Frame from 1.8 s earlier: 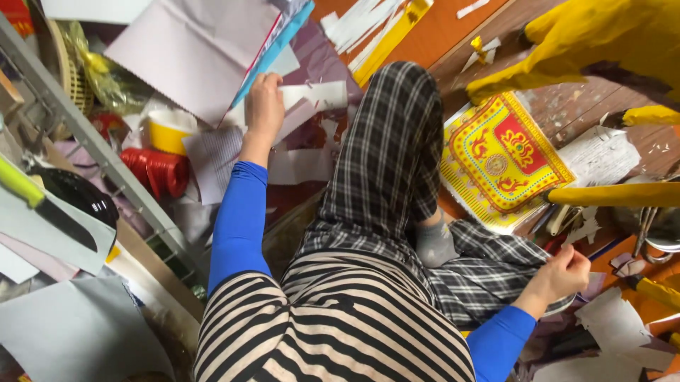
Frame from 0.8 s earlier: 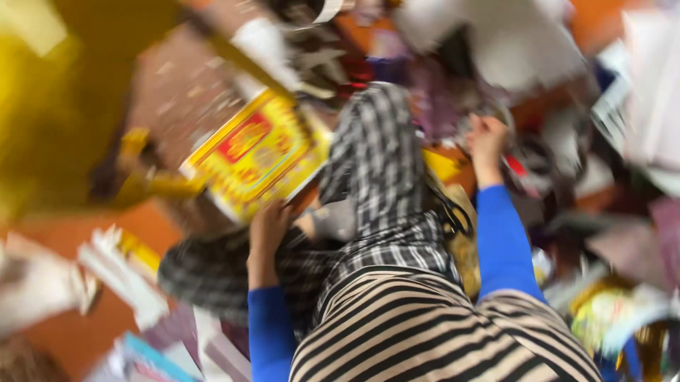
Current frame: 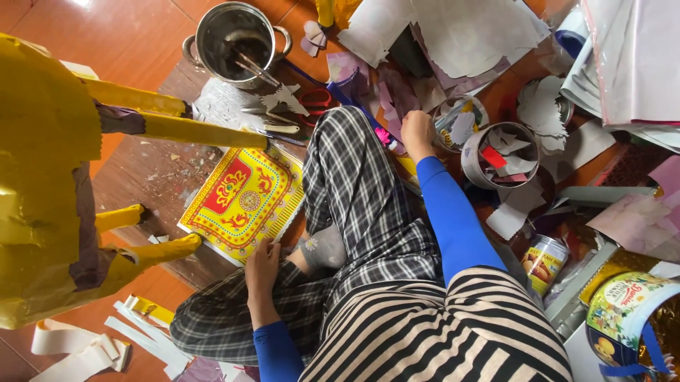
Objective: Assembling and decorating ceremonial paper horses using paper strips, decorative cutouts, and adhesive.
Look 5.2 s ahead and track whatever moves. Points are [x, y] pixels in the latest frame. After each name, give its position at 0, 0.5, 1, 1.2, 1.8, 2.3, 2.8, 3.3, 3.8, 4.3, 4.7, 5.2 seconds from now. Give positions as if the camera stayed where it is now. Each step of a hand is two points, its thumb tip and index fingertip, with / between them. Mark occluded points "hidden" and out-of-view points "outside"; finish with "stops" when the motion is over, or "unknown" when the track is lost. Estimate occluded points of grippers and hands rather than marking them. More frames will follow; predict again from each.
yellow and red patterned saddle sheet: [244, 199] [244, 199] [244, 199] [244, 199] [244, 199] [244, 199] [244, 199] [244, 199] [248, 217] [254, 226] stops
purple paper cutout: [402, 103] [402, 103] [407, 113] [381, 118] [259, 215] [261, 209] [259, 201] [246, 201] [247, 215] [244, 224] [245, 210] [237, 209]
left hand: [277, 244]/[271, 240] [277, 239]/[272, 235] [278, 233]/[271, 229] [279, 230]/[274, 226] [225, 214]/[233, 206] [251, 199]/[235, 182] [263, 196]/[237, 180] [274, 239]/[268, 224] [215, 259]/[213, 248] [212, 263]/[211, 253] [212, 259]/[205, 253] [220, 254]/[220, 249]
right hand: [404, 117]/[408, 119] [415, 109]/[425, 113] [418, 105]/[415, 100] [391, 113]/[382, 105] [269, 208]/[267, 211] [264, 199]/[264, 200] [291, 234]/[272, 220] [284, 233]/[270, 225] [276, 250]/[273, 248] [261, 253]/[262, 247] [255, 237]/[257, 232] [247, 239]/[253, 230]

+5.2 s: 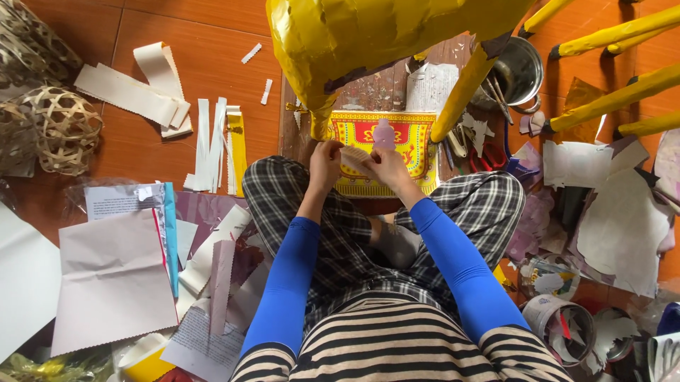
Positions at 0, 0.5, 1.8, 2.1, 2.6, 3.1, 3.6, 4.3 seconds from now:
yellow and red patterned saddle sheet: [382, 154] [389, 153] [377, 108] [378, 87] [377, 79] [379, 81] [372, 79] [379, 83]
purple paper cutout: [384, 136] [389, 142] [376, 111] [377, 89] [379, 78] [380, 76] [384, 99] [384, 99]
left hand: [338, 150]/[339, 147] [360, 171]/[368, 164] [261, 94]/[267, 95] [268, 85]/[269, 91] [268, 80]/[265, 79] [348, 33]/outside outside outside
right hand: [365, 160]/[372, 160] [374, 159]/[369, 153] [492, 47]/[489, 47] [498, 27]/[497, 34] [488, 0]/[490, 5] [489, 1]/[488, 4] outside outside

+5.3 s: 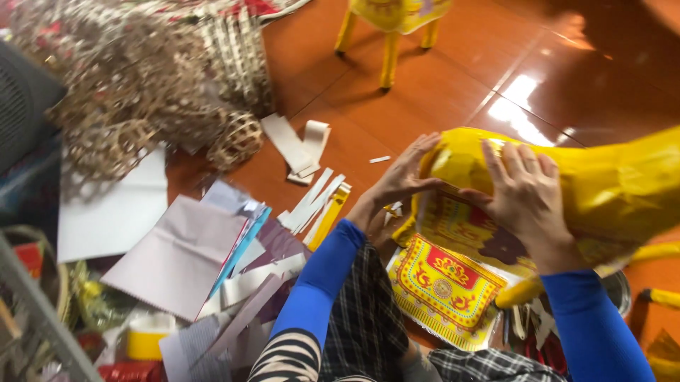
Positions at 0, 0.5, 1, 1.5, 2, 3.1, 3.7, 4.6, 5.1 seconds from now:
yellow paper horse: [552, 191] [559, 187] [563, 185] [526, 168] [534, 174] stops
yellow and red patterned saddle sheet: [494, 233] [498, 233] [504, 231] [491, 222] [512, 223] stops
narrow yellow paper strip: [328, 218] [328, 218] [328, 218] [328, 218] [344, 186] [379, 159] [416, 252] [433, 263] [429, 269]
thin glue brush: hidden hidden hidden hidden hidden [571, 297] [458, 334] [452, 303] [454, 306]
left hand: [440, 181]/[436, 135] [428, 172]/[434, 124] [449, 133]/[456, 128] [321, 176]/[320, 172] [347, 181]/[343, 187] [366, 175]/[370, 169] [411, 242]/[418, 236] [423, 262]/[436, 245] [427, 266]/[435, 247]
right hand: [458, 193]/[486, 142] [458, 188]/[490, 137] [458, 187]/[486, 138] [479, 186]/[499, 139] [506, 316]/[507, 301] [575, 318]/[576, 311] [474, 365]/[476, 350] [468, 349]/[469, 336] [473, 352]/[473, 337]

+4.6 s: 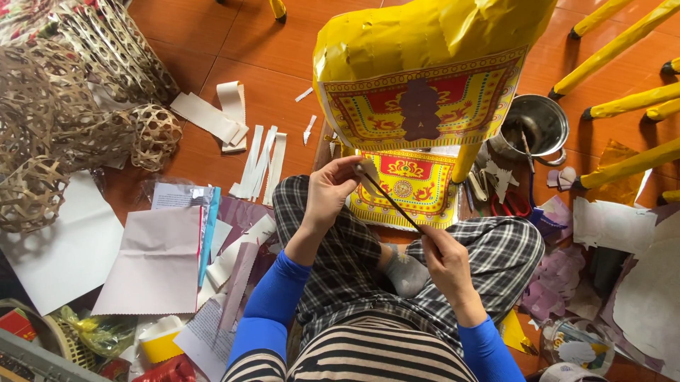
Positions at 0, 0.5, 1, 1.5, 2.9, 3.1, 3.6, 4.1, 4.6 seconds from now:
yellow paper horse: [430, 42] [430, 42] [430, 42] [430, 42] [490, 62] [487, 65] [475, 58] [498, 61] [531, 69]
narrow yellow paper strip: [367, 175] [368, 182] [363, 184] [316, 178] [443, 137] [445, 134] [436, 122] [446, 125] [460, 117]
thin glue brush: [395, 204] [400, 207] [522, 162] [531, 143] stops
left hand: [356, 179]/[361, 157] [363, 180]/[365, 160] [358, 187]/[359, 170] [292, 172]/[291, 162] [420, 91]/[419, 69] [416, 80]/[415, 59] [459, 110]/[454, 84] [495, 137]/[487, 87] [407, 113]/[414, 88]
right hand: [424, 237]/[422, 225] [430, 237]/[427, 225] [529, 192]/[530, 186] [408, 186]/[402, 175] [409, 196]/[407, 184] [411, 198]/[410, 195] [400, 187]/[398, 170] [444, 187]/[441, 166] [426, 196]/[425, 180]

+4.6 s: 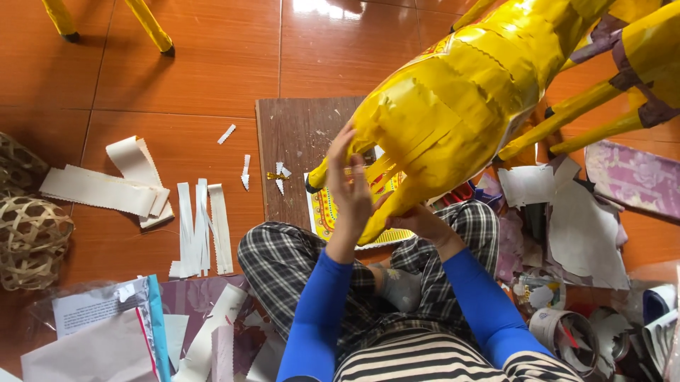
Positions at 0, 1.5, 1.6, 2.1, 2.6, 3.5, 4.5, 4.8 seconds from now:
yellow paper horse: [462, 101] [341, 68] [355, 59] [350, 78] stops
white-backed printed paper cutout: [527, 185] [527, 185] [527, 185] [527, 185] [517, 167] [447, 222] [382, 226] [391, 228]
left hand: [354, 161]/[355, 136] [290, 186]/[280, 169] [290, 186]/[280, 170] [305, 205]/[303, 203] [319, 209]/[317, 206] [368, 212]/[382, 220] [375, 234]/[370, 220] [379, 254]/[376, 231]
right hand: [385, 223]/[377, 206] [408, 169]/[419, 150] [426, 179]/[436, 160] [507, 186]/[503, 192] [515, 185]/[511, 194] [467, 231]/[461, 232] [432, 230]/[430, 231] [427, 227]/[419, 223]

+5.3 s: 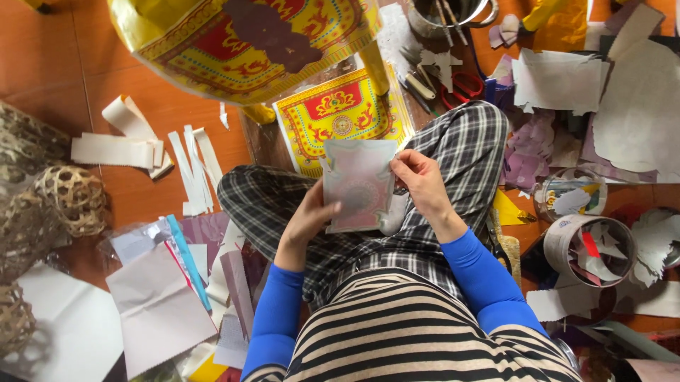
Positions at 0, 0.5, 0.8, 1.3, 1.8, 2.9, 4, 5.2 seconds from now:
thin glue brush: [444, 23] [444, 23] [444, 23] [444, 23] [444, 23] [444, 23] outside [459, 84]
white-backed printed paper cutout: [359, 186] [357, 195] [359, 195] [341, 198] [344, 214] [332, 127] [336, 110] [339, 115]
left hand: [346, 209]/[345, 174] [348, 188]/[352, 179] [351, 189]/[357, 181] [338, 189]/[342, 181] [349, 197]/[345, 170] [323, 131]/[329, 128] [323, 115]/[327, 117] [323, 135]/[312, 111]
right hand: [394, 161]/[391, 165] [394, 158]/[392, 162] [396, 157]/[395, 161] [440, 133]/[435, 139] [343, 182]/[335, 166] [549, 150]/[552, 149] outside [479, 110]/[469, 116]

